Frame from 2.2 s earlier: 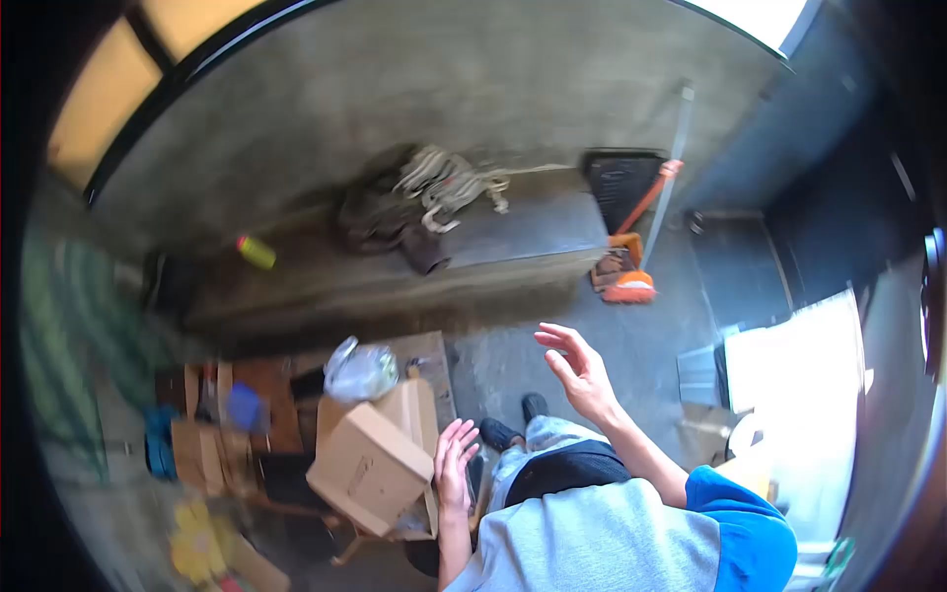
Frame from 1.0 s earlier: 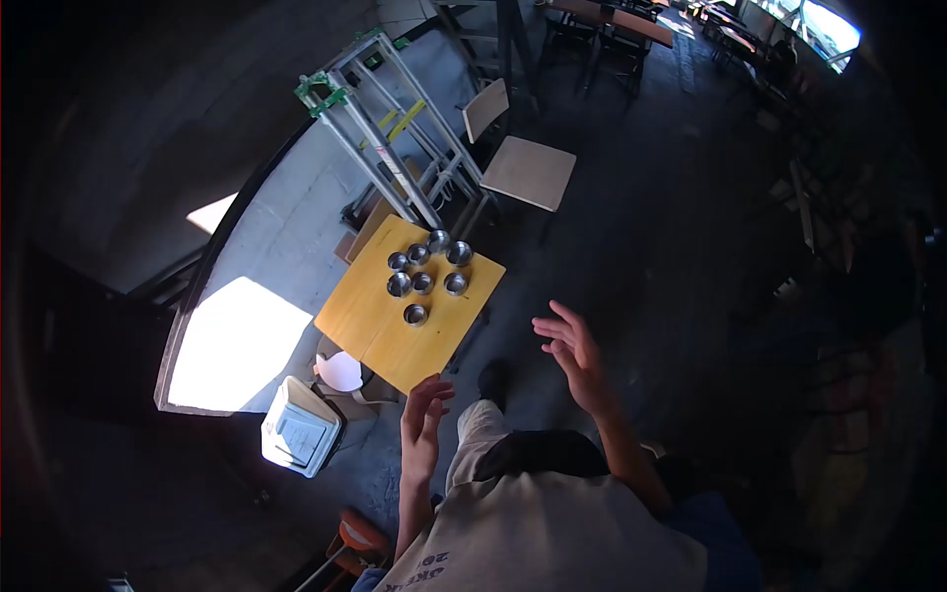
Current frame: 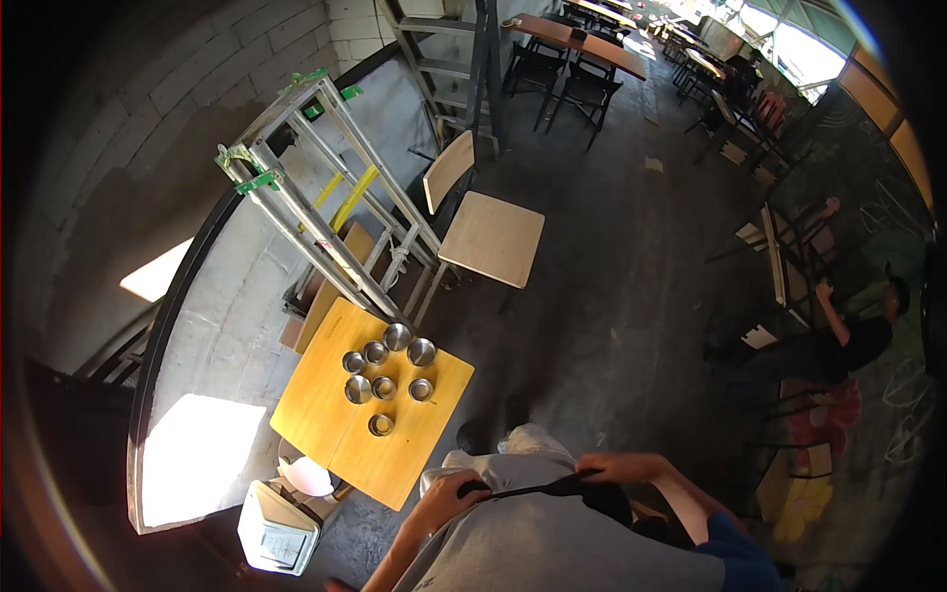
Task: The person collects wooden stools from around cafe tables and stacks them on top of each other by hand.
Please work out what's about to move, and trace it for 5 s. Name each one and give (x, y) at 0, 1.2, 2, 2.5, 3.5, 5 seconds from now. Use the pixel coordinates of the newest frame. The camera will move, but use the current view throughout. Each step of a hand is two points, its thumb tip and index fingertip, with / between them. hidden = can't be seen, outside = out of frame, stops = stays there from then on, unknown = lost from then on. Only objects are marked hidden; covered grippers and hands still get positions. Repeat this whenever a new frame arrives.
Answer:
left hand: (485, 493)/(483, 484) (637, 236)/(633, 239) (630, 79)/(627, 81) (638, 55)/(637, 57) (662, 44)/(662, 45) (643, 22)/(639, 22)
right hand: (581, 483)/(571, 478) (674, 271)/(668, 270) (667, 92)/(668, 94) (672, 67)/(669, 71) (683, 51)/(682, 54) (654, 21)/(649, 23)

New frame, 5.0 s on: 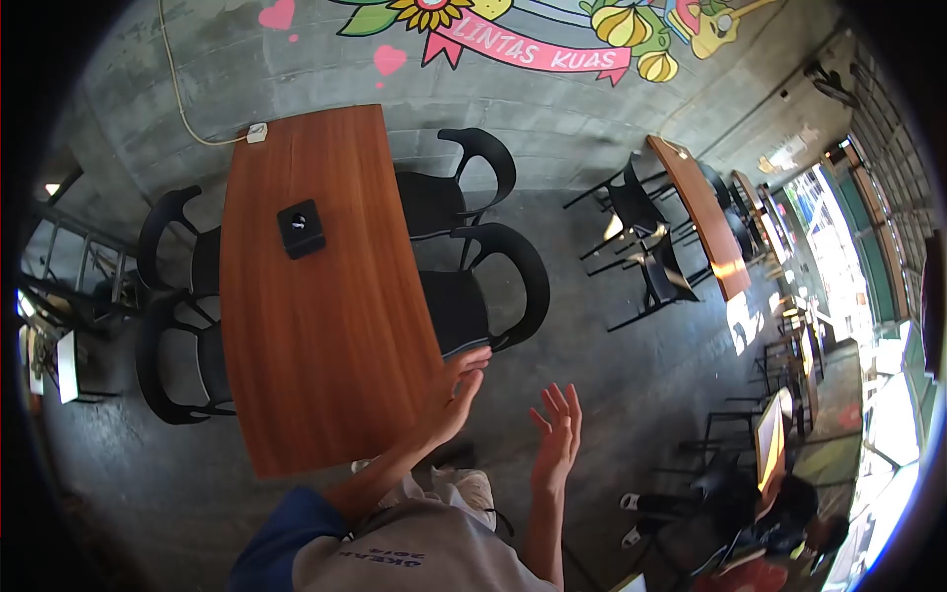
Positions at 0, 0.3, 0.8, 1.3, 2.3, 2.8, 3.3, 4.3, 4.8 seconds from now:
black plastic armchair: (630, 206) (630, 206) (630, 206) (630, 206) (642, 194) (643, 193) (656, 198) stops
left hand: (478, 371)/(486, 349) (541, 335)/(538, 323) (669, 269)/(667, 266) (686, 193)/(685, 195) (633, 155)/(628, 153) (631, 159)/(627, 158) (675, 153)/(675, 152) (761, 289)/(761, 291) (798, 307)/(797, 304)
right hand: (571, 414)/(570, 384) (634, 331)/(619, 313) (717, 273)/(707, 266) (707, 220)/(704, 221) (667, 203)/(674, 205) (661, 207)/(664, 214) (711, 202)/(715, 205) (781, 297)/(781, 300) (787, 328)/(786, 329)

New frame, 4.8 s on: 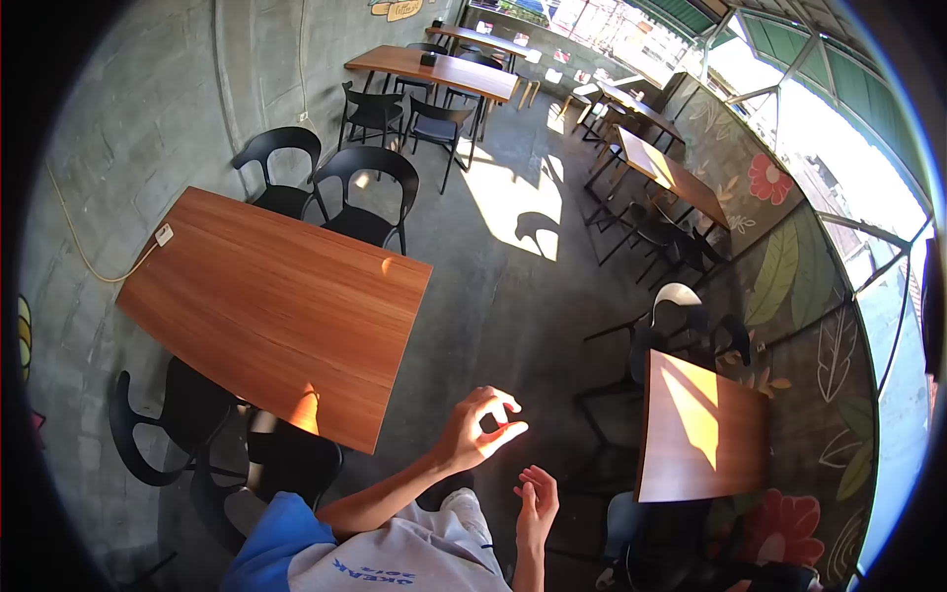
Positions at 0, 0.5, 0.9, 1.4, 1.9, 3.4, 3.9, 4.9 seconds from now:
left hand: (517, 426)/(504, 422) (544, 255)/(547, 256) (553, 181)/(555, 183) (580, 106)/(580, 110) (570, 99)/(568, 102) (532, 72)/(530, 74) (538, 69)/(534, 72) (535, 63)/(534, 64)
right hand: (529, 481)/(533, 468) (585, 255)/(583, 250) (587, 157)/(584, 156) (593, 123)/(592, 124) (590, 92)/(589, 93) (562, 83)/(561, 84) (561, 73)/(562, 75) (556, 70)/(557, 71)

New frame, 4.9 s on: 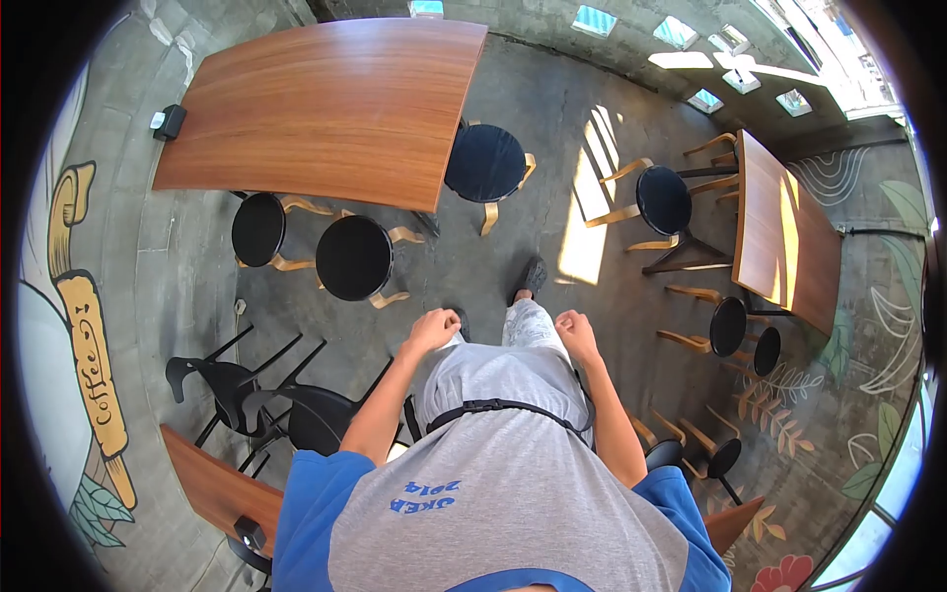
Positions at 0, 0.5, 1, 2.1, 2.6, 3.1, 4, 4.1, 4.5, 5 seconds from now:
round black stool with wooden legs: (482, 163) (482, 163) (482, 163) (599, 65) (601, 50) (601, 50) (601, 50) (601, 50) (601, 50) hidden
round black stool with wooden legs: (663, 200) (663, 200) (663, 200) (663, 200) (663, 200) (663, 200) (682, 140) (684, 120) outside outside
left hand: (457, 325)/(456, 319) (510, 165)/(512, 165) (462, 198)/(460, 203) (572, 48)/(566, 53) (585, 30)/(581, 31) (619, 67)/(626, 66) (661, 111)/(654, 117) (655, 90)/(649, 97) (610, 1)/(610, 11) (587, 29)/(577, 32)
right hand: (559, 328)/(561, 321) (578, 158)/(576, 152) (534, 154)/(536, 149) (627, 72)/(631, 80) (621, 65)/(625, 74) (624, 149)/(626, 155) (689, 193)/(676, 195) (694, 173)/(681, 176) (690, 38)/(684, 41) (635, 28)/(636, 34)

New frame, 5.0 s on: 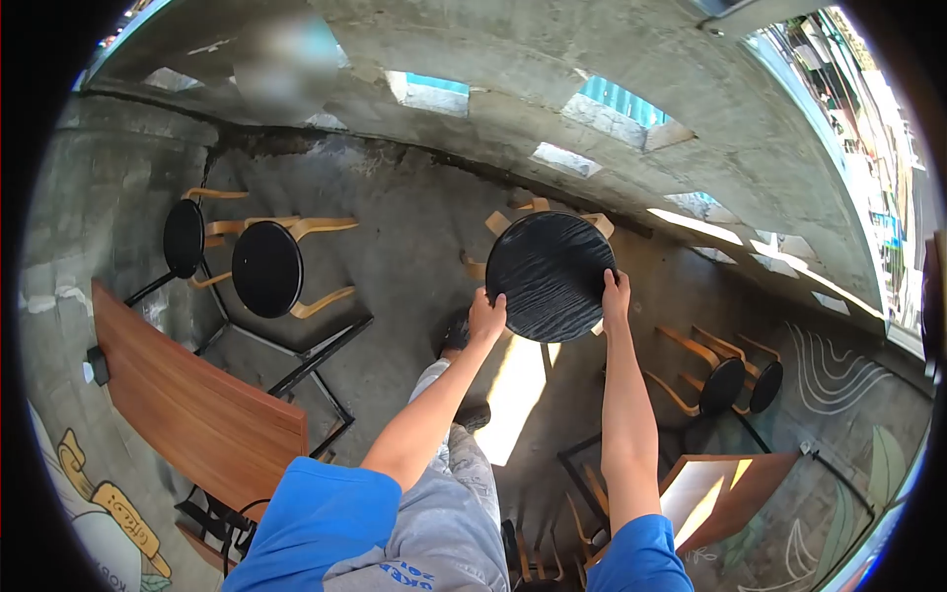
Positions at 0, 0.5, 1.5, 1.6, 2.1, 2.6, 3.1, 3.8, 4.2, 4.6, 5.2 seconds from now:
round black stool with wooden legs and white speck: (266, 268) (266, 268) (266, 268) (266, 268) (266, 268) (264, 270) (168, 259) (60, 394) (103, 429) (166, 423) (389, 413)
left hand: (502, 295)/(488, 288) (484, 320)/(485, 313) (308, 355)/(314, 347) (297, 351)/(301, 344) (258, 320)/(265, 318) (256, 315)/(267, 318) (152, 338)/(169, 324) (92, 497)/(97, 480) (120, 535)/(128, 490) (208, 477)/(202, 400) (513, 381)/(498, 347)
right hand: (609, 269)/(611, 268) (569, 311)/(576, 295) (440, 304)/(441, 304) (393, 284)/(396, 285) (250, 253)/(255, 252) (242, 232)/(258, 227) (136, 202)/(156, 193) unknown

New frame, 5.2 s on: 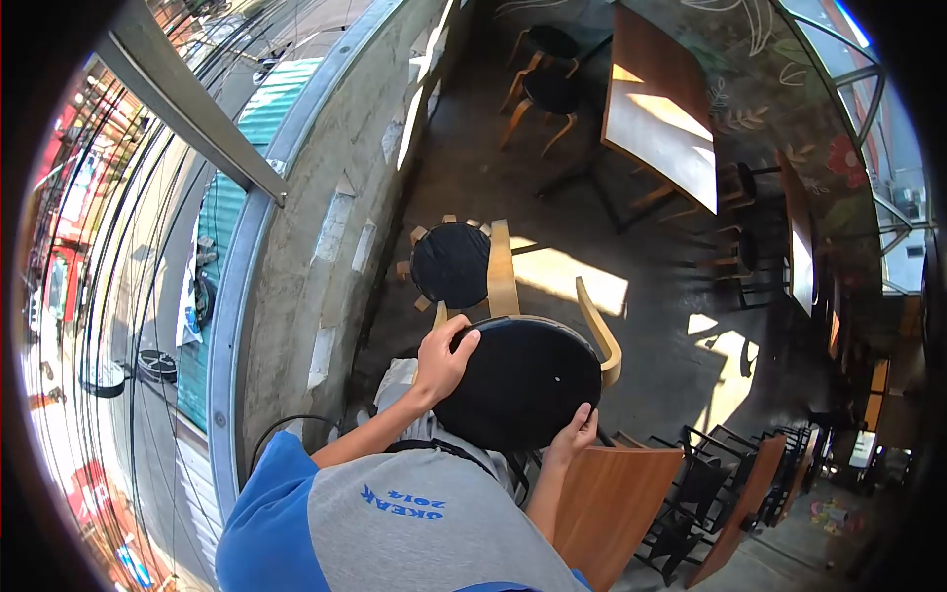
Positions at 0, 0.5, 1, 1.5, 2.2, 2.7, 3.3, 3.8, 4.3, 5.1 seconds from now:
round black stool with wooden legs and white speck: (516, 382) (509, 315) (478, 274) (460, 268) (453, 258) (452, 253) (452, 253) (452, 253) (452, 253) hidden
left hand: (476, 332)/(467, 335) (450, 292)/(449, 308) (427, 266)/(425, 274) (420, 267)/(411, 266) (415, 265)/(405, 259) (472, 216)/(469, 212) (652, 184)/(646, 183) (580, 108)/(576, 111) (524, 62)/(524, 66) (523, 77)/(516, 88)
right hand: (590, 405)/(580, 399) (568, 291)/(566, 305) (515, 236)/(521, 244) (490, 242)/(495, 243) (477, 262)/(479, 255) (544, 218)/(534, 215) (681, 197)/(674, 194) (634, 119)/(629, 118) (577, 91)/(577, 90) (580, 91)/(580, 101)

